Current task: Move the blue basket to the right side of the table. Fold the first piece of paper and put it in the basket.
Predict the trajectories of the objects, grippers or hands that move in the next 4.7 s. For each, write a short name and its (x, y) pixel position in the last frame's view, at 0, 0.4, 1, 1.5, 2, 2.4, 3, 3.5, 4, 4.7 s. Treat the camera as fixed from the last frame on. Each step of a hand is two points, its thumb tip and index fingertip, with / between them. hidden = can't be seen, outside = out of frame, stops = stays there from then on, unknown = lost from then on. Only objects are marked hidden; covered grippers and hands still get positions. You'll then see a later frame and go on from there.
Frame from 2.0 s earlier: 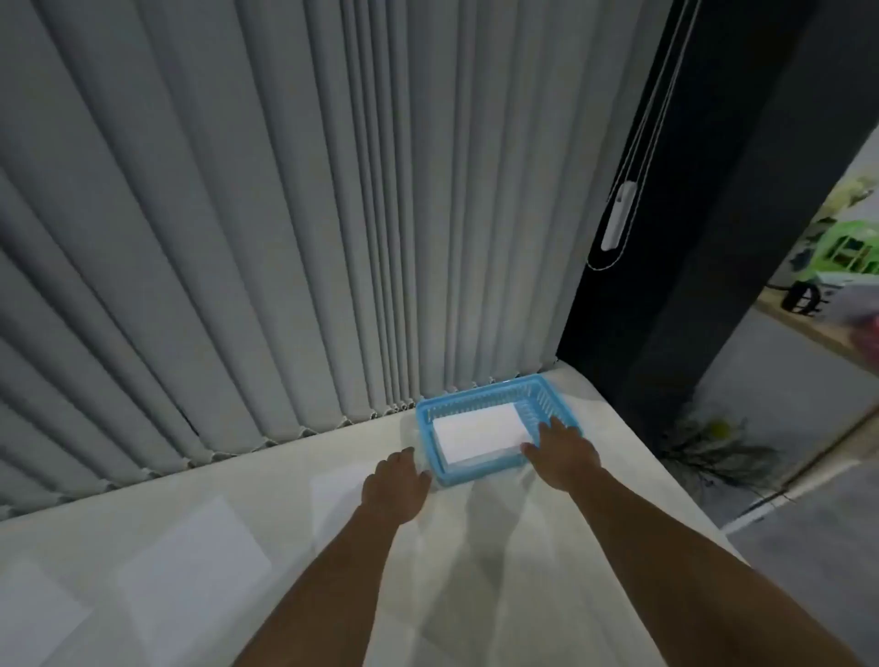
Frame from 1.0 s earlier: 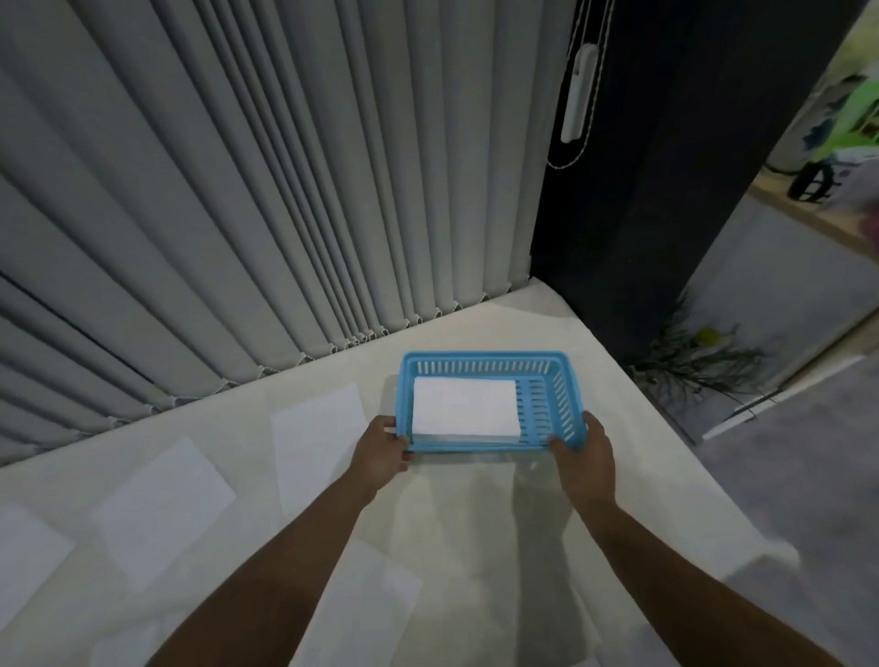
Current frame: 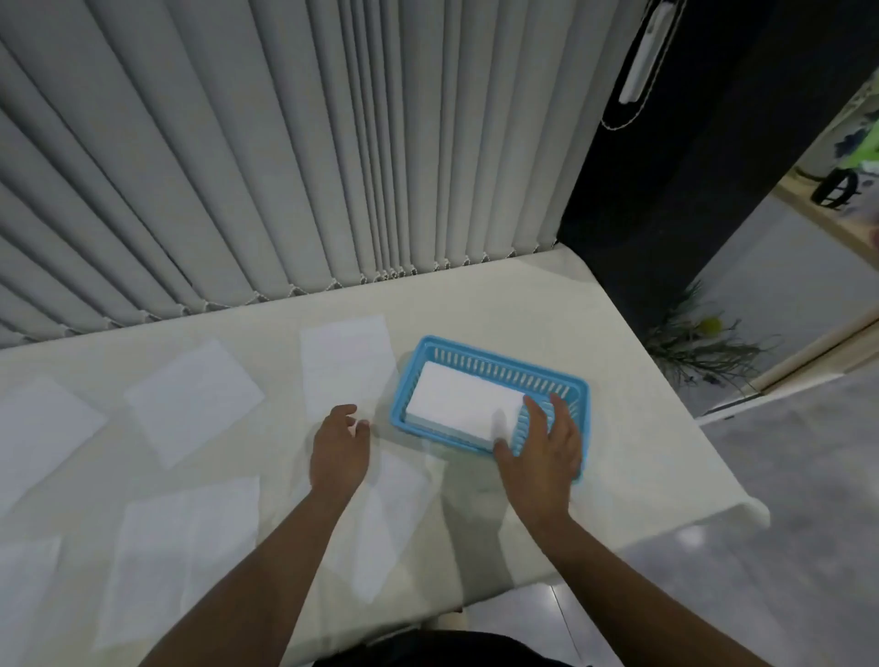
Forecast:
white paper sheet: (382, 516) (382, 516) (362, 494) (353, 502) (348, 501) (362, 493) (352, 462) (375, 372) (431, 382) (469, 406)
left hand: (360, 419)/(352, 408) (305, 489)/(280, 469) (275, 474)/(284, 468) (301, 552)/(311, 536) (332, 532)/(316, 483) (332, 528)/(321, 500) (323, 461)/(316, 460) (382, 399)/(381, 390) (415, 382)/(420, 380) (381, 390)/(400, 383)
right hand: (501, 444)/(526, 403) (368, 449)/(354, 438) (343, 427)/(338, 425) (382, 494)/(390, 493) (357, 507)/(343, 467) (376, 513)/(396, 490) (398, 486)/(395, 495) (402, 419)/(400, 432) (475, 394)/(478, 406) (520, 404)/(516, 414)

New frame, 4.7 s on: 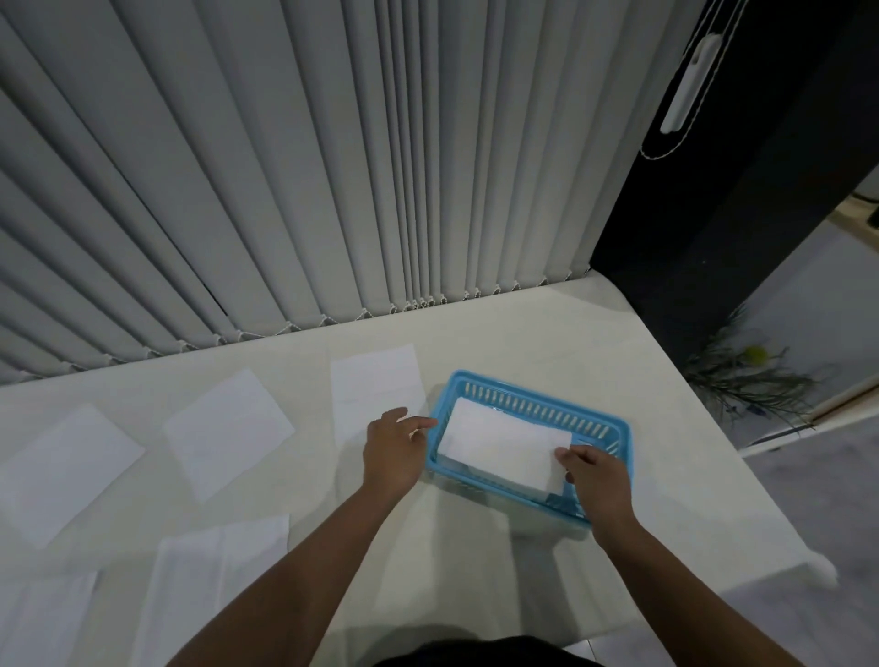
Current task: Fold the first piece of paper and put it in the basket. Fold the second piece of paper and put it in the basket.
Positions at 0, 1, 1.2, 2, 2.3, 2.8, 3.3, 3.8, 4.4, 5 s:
white paper sheet: (378, 392) (378, 392) (378, 392) (378, 392) (378, 392) (384, 397) (386, 408) (389, 411) (377, 392) (397, 361)
left hand: (415, 429)/(434, 421) (424, 434)/(443, 418) (443, 429)/(450, 399) (394, 399)/(379, 382) (348, 385)/(336, 366) (352, 376)/(355, 361) (344, 403)/(360, 391) (368, 402)/(367, 383) (361, 385)/(363, 379) (409, 372)/(408, 354)
right hand: (561, 448)/(556, 459) (561, 441)/(562, 437) (537, 452)/(551, 428) (461, 395)/(461, 377) (405, 354)/(403, 336) (406, 357)/(401, 345) (413, 387)/(412, 395) (405, 410)/(417, 407) (404, 393)/(401, 386) (428, 392)/(438, 402)

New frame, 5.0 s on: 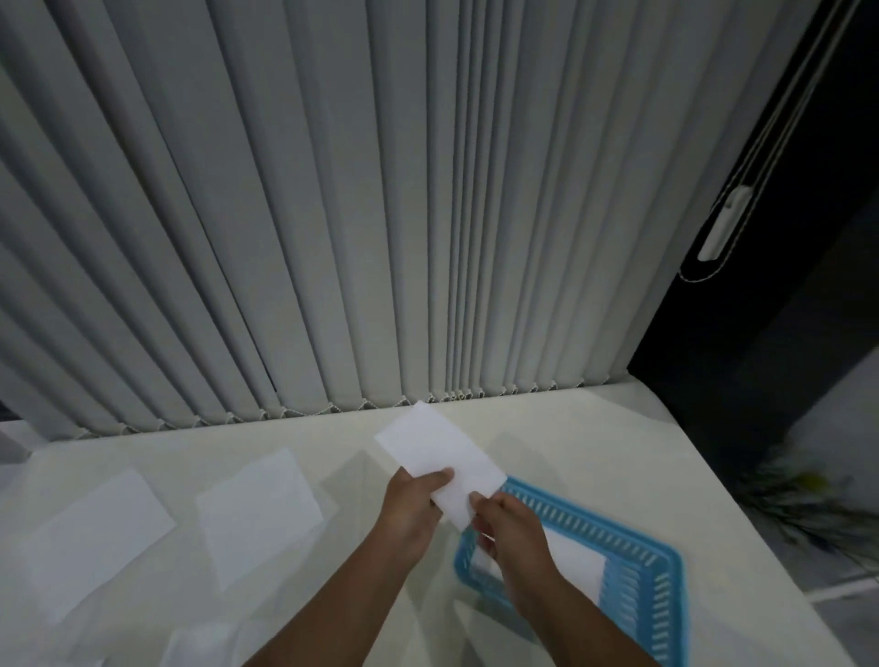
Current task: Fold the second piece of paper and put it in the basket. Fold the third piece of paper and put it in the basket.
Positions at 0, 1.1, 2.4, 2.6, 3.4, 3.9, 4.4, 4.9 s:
blue plastic basket: (574, 571) (574, 571) (574, 571) (574, 571) (562, 572) (453, 545) (429, 558) (434, 560)
white paper sheet: (441, 462) (545, 564) (545, 566) (539, 563) (412, 549) stops
left hand: (452, 475)/(451, 455) (465, 528)/(482, 523) (529, 562)/(520, 512) (527, 573)/(513, 524) (466, 521)/(473, 528) (351, 510)/(365, 526) (313, 533)/(321, 537) outside
right hand: (470, 499)/(481, 512) (606, 588)/(608, 598) (566, 580)/(580, 549) (554, 602)/(569, 548) (638, 604)/(652, 592) (513, 564)/(531, 547) (488, 579)/(523, 539) (349, 615)/(339, 577)

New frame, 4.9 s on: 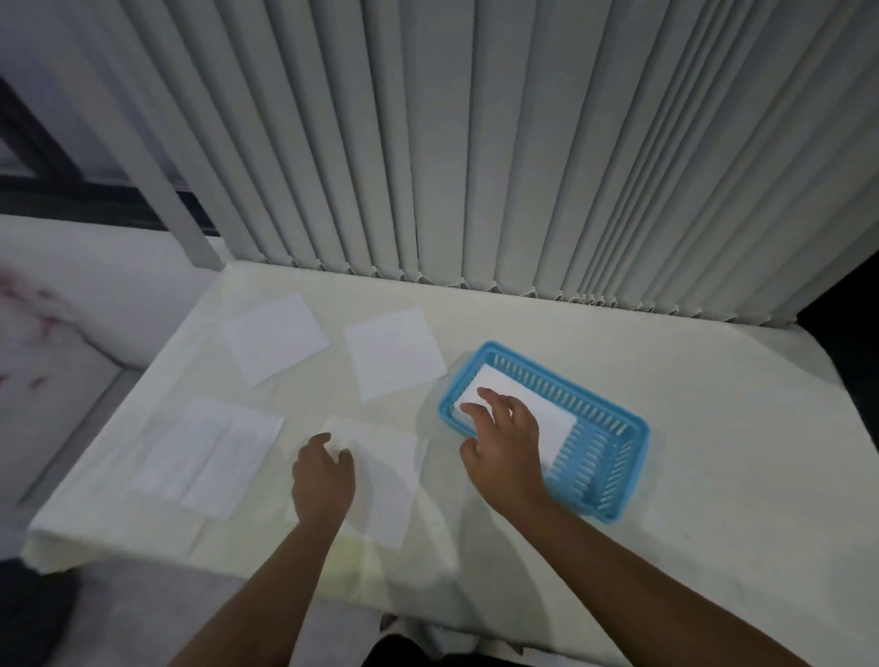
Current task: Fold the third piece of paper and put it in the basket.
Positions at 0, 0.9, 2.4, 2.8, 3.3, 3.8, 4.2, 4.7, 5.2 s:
white paper sheet: (368, 479) (356, 476) (359, 458) (361, 367) (419, 375) (529, 404) (520, 415) stops
left hand: (344, 452)/(327, 439) (290, 455)/(313, 438) (343, 443)/(341, 446) (354, 387)/(360, 387) (383, 360)/(390, 360) (457, 384)/(464, 389) (440, 378)/(460, 377) (441, 388)/(464, 381) (443, 389)/(465, 378)
right hand: (473, 441)/(467, 412) (359, 419)/(342, 401) (392, 442)/(402, 420) (379, 405)/(379, 416) (447, 402)/(448, 419) (574, 426)/(570, 437) (567, 446)/(565, 453) (561, 433)/(558, 444) (561, 429)/(556, 442)

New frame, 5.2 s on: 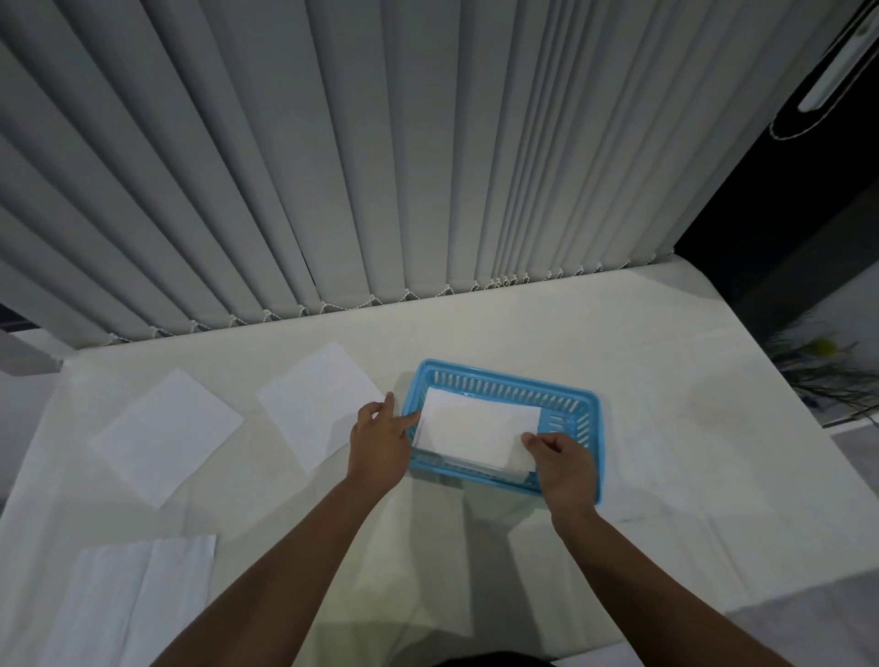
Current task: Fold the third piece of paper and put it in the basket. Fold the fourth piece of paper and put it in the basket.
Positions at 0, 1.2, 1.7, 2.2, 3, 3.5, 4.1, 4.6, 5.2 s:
white paper sheet: (478, 430) (480, 431) (451, 434) stops
white paper sheet: (319, 404) (319, 404) (319, 404) (313, 399) (317, 408) (328, 417) (336, 413) (277, 369) (355, 404)
left hand: (396, 429)/(414, 407) (462, 446)/(442, 416) (362, 406)/(346, 384) (281, 399)/(269, 377) (278, 398)/(291, 382) (308, 443)/(314, 422) (314, 403)/(314, 404) (287, 390)/(288, 387) (332, 396)/(338, 391)
right hand: (528, 431)/(527, 446) (493, 458)/(507, 412) (460, 414)/(474, 384) (333, 376)/(337, 354) (326, 357)/(324, 356) (361, 398)/(357, 404) (367, 393)/(362, 377) (324, 413)/(328, 442) (400, 414)/(407, 426)

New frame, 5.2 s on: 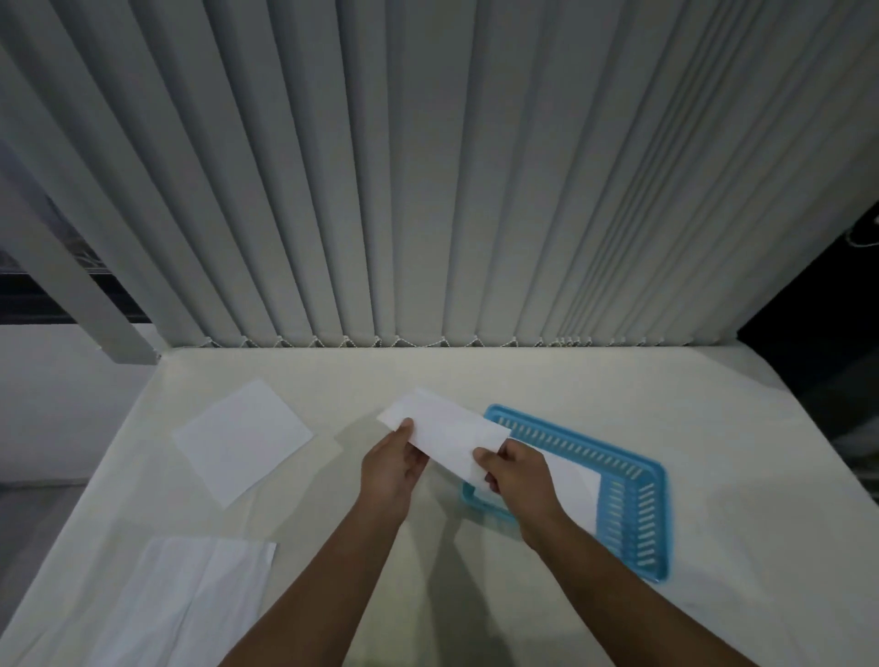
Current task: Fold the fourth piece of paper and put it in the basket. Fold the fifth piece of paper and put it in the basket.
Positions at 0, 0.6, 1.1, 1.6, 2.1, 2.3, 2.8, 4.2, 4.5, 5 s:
blue plastic basket: (570, 490) (570, 490) (570, 490) (570, 490) (570, 490) (570, 490) (570, 490) (511, 483) (447, 475) (405, 486)
white paper sheet: (444, 433) (540, 484) (536, 484) (535, 484) (533, 484) (531, 483) (526, 481) (409, 471) stops
left hand: (416, 423)/(420, 420) (472, 462)/(481, 456) (463, 461)/(482, 450) (463, 462)/(483, 450) (464, 462)/(483, 450) (465, 465)/(481, 451) (523, 473)/(512, 437) (430, 449)/(425, 452) (362, 445)/(358, 447) (321, 445)/(332, 456)
right hand: (478, 451)/(483, 464) (602, 502)/(602, 511) (595, 495)/(595, 502) (594, 491)/(593, 497) (591, 492)/(590, 499) (590, 492)/(592, 498) (562, 490)/(574, 465) (578, 488)/(590, 484) (512, 477)/(524, 475) (461, 505)/(511, 496)

